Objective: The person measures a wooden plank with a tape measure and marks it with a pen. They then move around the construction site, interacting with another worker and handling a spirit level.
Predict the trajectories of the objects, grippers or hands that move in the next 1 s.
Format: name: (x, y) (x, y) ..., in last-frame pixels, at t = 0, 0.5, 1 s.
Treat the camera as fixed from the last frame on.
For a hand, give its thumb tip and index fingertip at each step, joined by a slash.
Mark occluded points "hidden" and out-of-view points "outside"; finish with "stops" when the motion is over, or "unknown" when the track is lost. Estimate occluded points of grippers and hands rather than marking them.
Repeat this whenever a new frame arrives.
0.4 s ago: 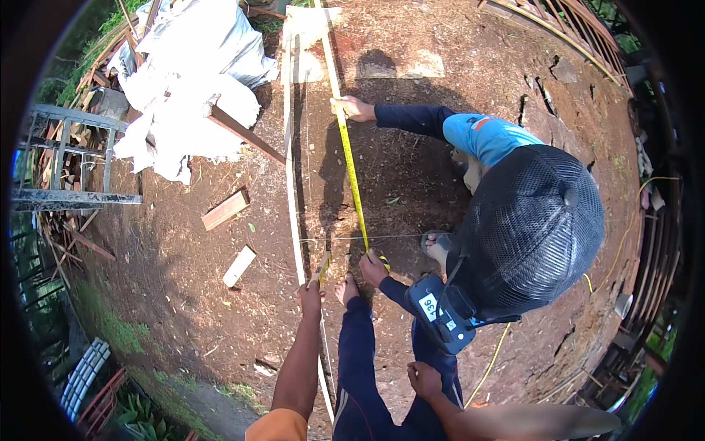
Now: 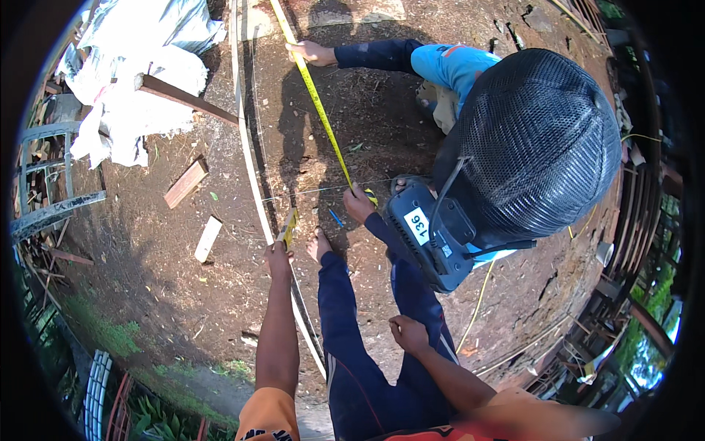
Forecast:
small yellow spirit level: (286, 230) (314, 259) (291, 320)
left hand: (279, 241)/(278, 242) (305, 276)/(303, 271) (264, 334)/(271, 318)
right hand: (393, 324)/(393, 321) (409, 318)/(408, 314) (420, 346)/(420, 336)

